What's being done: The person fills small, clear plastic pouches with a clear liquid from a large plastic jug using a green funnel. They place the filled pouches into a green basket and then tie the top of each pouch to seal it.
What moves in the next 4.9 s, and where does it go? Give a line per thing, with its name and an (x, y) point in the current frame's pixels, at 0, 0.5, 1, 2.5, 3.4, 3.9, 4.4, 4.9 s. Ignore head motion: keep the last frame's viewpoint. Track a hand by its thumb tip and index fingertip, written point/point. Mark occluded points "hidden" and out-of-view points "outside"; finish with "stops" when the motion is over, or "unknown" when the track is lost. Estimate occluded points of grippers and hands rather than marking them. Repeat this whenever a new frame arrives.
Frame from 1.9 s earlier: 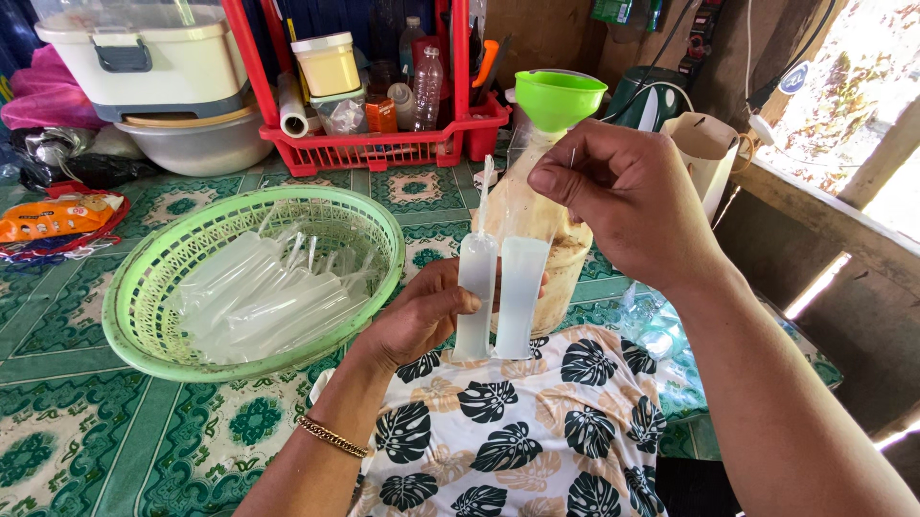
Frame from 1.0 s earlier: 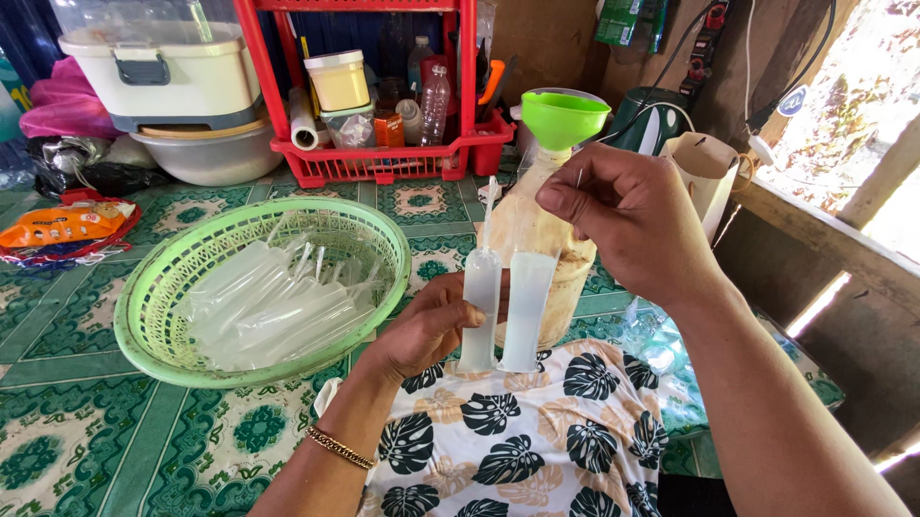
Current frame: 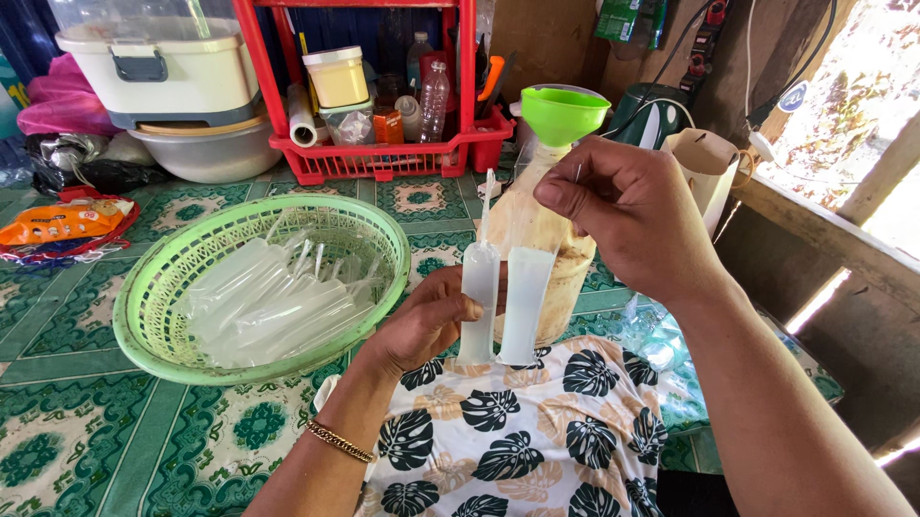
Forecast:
clear plastic pouch: (479, 299) (445, 280) (313, 280) hidden hidden hidden hidden hidden
clear plastic pouch: (523, 300) (535, 294) (563, 317) (503, 350) (487, 352) (476, 347) (484, 352) (467, 367)
left hand: (474, 312)/(506, 292) (443, 295)/(482, 257) (305, 293)/(292, 247) (492, 282)/(501, 303) (452, 296)/(454, 295) (439, 287)/(445, 292) (449, 293)/(459, 297) (466, 297)/(485, 320)
right hand: (542, 189)/(547, 197) (566, 178)/(570, 186) (576, 222)/(583, 228) (490, 389)/(521, 354) (510, 401)/(516, 374) (509, 405)/(516, 374) (506, 407)/(514, 373) (524, 343)/(516, 319)

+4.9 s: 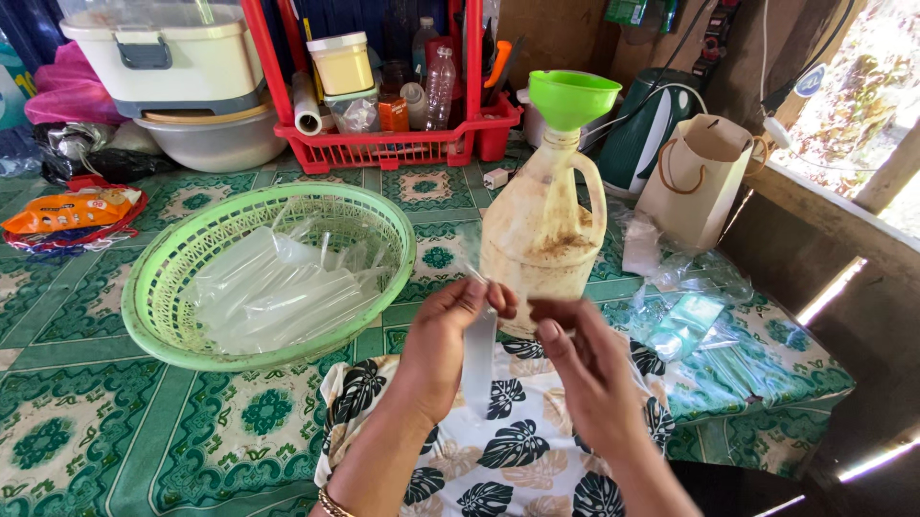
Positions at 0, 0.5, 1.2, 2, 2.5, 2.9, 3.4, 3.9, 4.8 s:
clear plastic pouch: (479, 352) (501, 357) (503, 368) (610, 296) (489, 383) (507, 372) (480, 361) stops
left hand: (478, 281)/(497, 305) (514, 309)/(527, 320) (524, 342)/(525, 341) (658, 302)/(649, 289) (518, 323)/(508, 314) (506, 343)/(500, 332) (493, 328)/(482, 318) (486, 338)/(487, 318) (485, 329)/(488, 314)
right hand: (537, 328)/(528, 304) (552, 263)/(561, 277) (558, 340)/(556, 331) (616, 338)/(586, 316) (534, 328)/(524, 343) (531, 319)/(527, 338) (528, 311)/(520, 300) (496, 329)/(495, 315) (498, 327)/(502, 314)

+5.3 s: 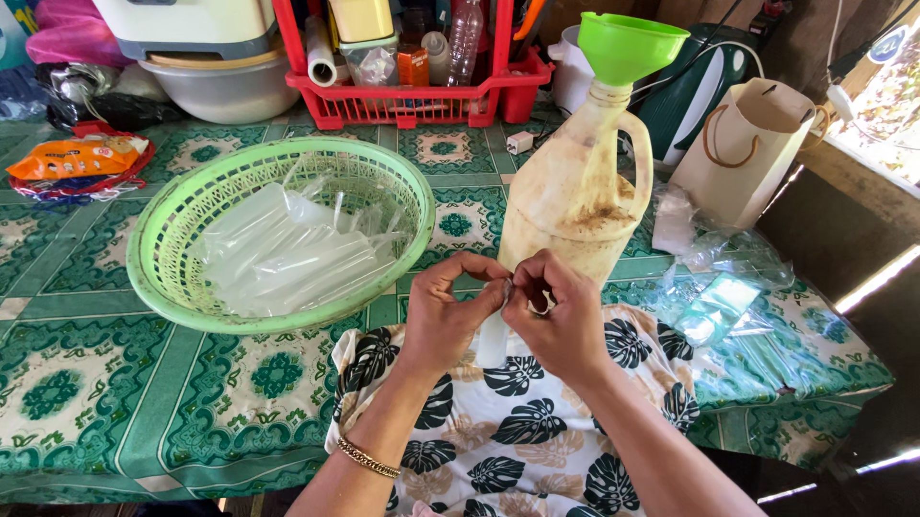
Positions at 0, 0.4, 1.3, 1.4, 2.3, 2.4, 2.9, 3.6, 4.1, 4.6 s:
clear plastic pouch: (493, 336) (501, 331) (509, 332) (510, 334) (506, 331) (506, 332) (504, 333) (505, 337) (507, 334) (516, 335)
left hand: (502, 287)/(503, 278) (506, 295)/(507, 286) (500, 296)/(502, 292) (502, 298)/(506, 291) (504, 294)/(502, 290) (504, 292)/(504, 290) (501, 289)/(505, 277) (520, 300)/(514, 281) (521, 293)/(517, 288) (532, 296)/(522, 294)
right hand: (512, 295)/(522, 287) (528, 292)/(525, 279) (520, 299)/(520, 289) (521, 304)/(521, 293) (523, 295)/(525, 284) (522, 295)/(523, 283) (520, 283)/(522, 278) (527, 270)/(533, 275) (522, 269)/(528, 261) (541, 256)/(544, 263)

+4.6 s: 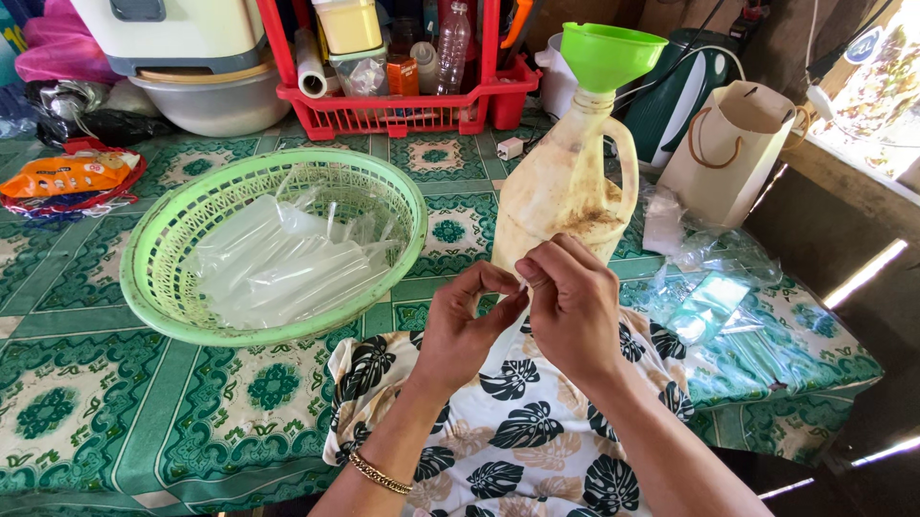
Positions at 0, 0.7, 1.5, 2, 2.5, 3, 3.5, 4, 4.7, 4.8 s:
clear plastic pouch: (505, 339) (506, 338) (515, 289) (351, 220) (326, 234) stops
clear plastic pouch: hidden hidden hidden hidden hidden hidden (692, 307) (678, 284) (530, 313) (527, 311)
left hand: (521, 300)/(512, 298) (518, 294)/(516, 289) (526, 330)/(515, 270) (345, 241)/(342, 211) (367, 238)/(364, 209) (692, 340)/(698, 322) (682, 310)/(679, 302) (646, 266)/(653, 259) (499, 299)/(498, 293) (496, 299)/(495, 293)
right hand: (529, 260)/(532, 267) (517, 266)/(518, 267) (557, 175)/(548, 210) (529, 305)/(530, 306) (712, 285)/(706, 289) (741, 320)/(726, 303) (690, 329)/(698, 310) (673, 323)/(682, 316) (561, 336)/(556, 314) (548, 339)/(551, 321)

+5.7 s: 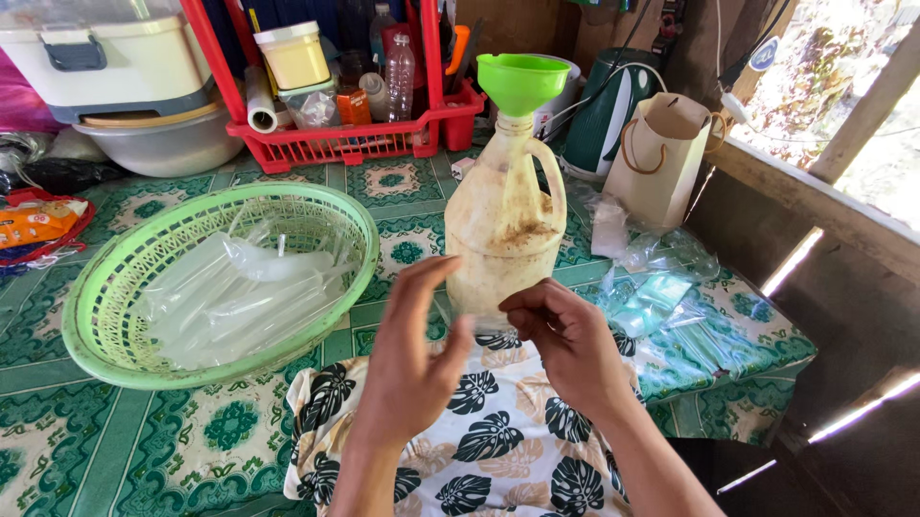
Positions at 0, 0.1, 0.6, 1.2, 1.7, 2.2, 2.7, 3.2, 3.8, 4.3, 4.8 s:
clear plastic pouch: (482, 312) (483, 313) (434, 284) (432, 319) (447, 332) (444, 330) (420, 311) (427, 277) (446, 279) (442, 290) (442, 293)
green funnel: (522, 83) (522, 83) (522, 83) (553, 99) (487, 234) (474, 239) (426, 206) (428, 186) (453, 190) stops
large stained plastic jug: (505, 225) (505, 225) (505, 225) (505, 225) (505, 225) (505, 225) (505, 225) (569, 207) (672, 146) (679, 135) (705, 110)
left hand: (461, 319)/(457, 268) (494, 316)/(492, 278) (429, 278)/(436, 276) (439, 297)/(428, 285) (452, 301)/(445, 285) (458, 293)/(455, 271) (428, 260)/(427, 246) (425, 239)/(420, 230) (445, 241)/(441, 225) stops
right hand: (516, 319)/(509, 312) (512, 310)/(506, 304) (538, 123)/(557, 83) (562, 169)/(577, 140) (499, 282)/(516, 250) (481, 286)/(487, 250) (539, 159)/(568, 122) (541, 110)/(563, 109) (539, 142)/(540, 128) (546, 134)/(537, 127) (563, 129)/(535, 117)

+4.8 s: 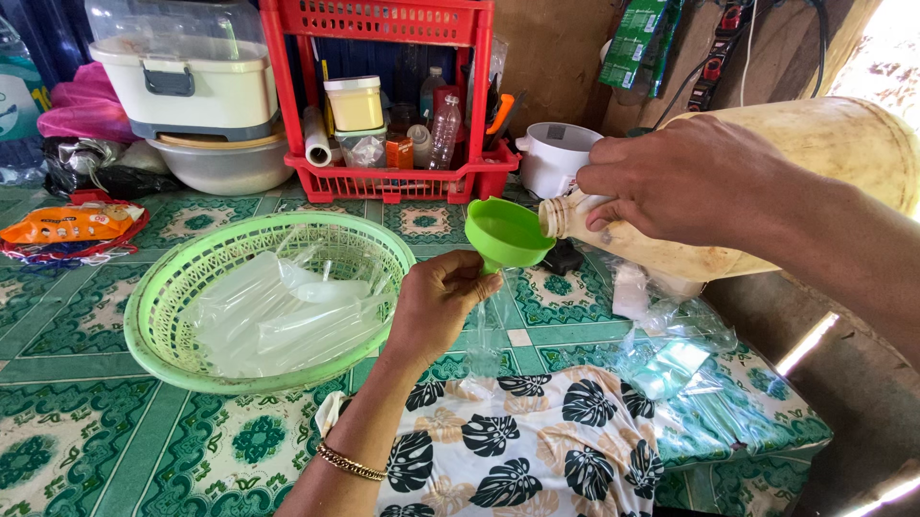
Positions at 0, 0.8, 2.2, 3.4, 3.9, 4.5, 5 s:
clear plastic pouch: (484, 330) (489, 345) (491, 345) (467, 344) (471, 348) (481, 351) (481, 348)
green funnel: (507, 236) (509, 232) (518, 232) (490, 221) (497, 219) (593, 145) (595, 156)
large stained plastic jug: (740, 198) (740, 191) (740, 198) (572, 282) (559, 279) stops
left hand: (498, 280)/(494, 264) (501, 279)/(498, 267) (507, 278)/(503, 265) (487, 265)/(481, 253) (489, 269)/(488, 258) (501, 264)/(499, 260) (508, 263)/(506, 249)
right hand: (616, 200)/(592, 186) (613, 199)/(603, 182) (610, 190)/(598, 172) (604, 211)/(623, 233) (525, 258)/(534, 182) (589, 169)/(600, 137) (495, 276)/(501, 273)

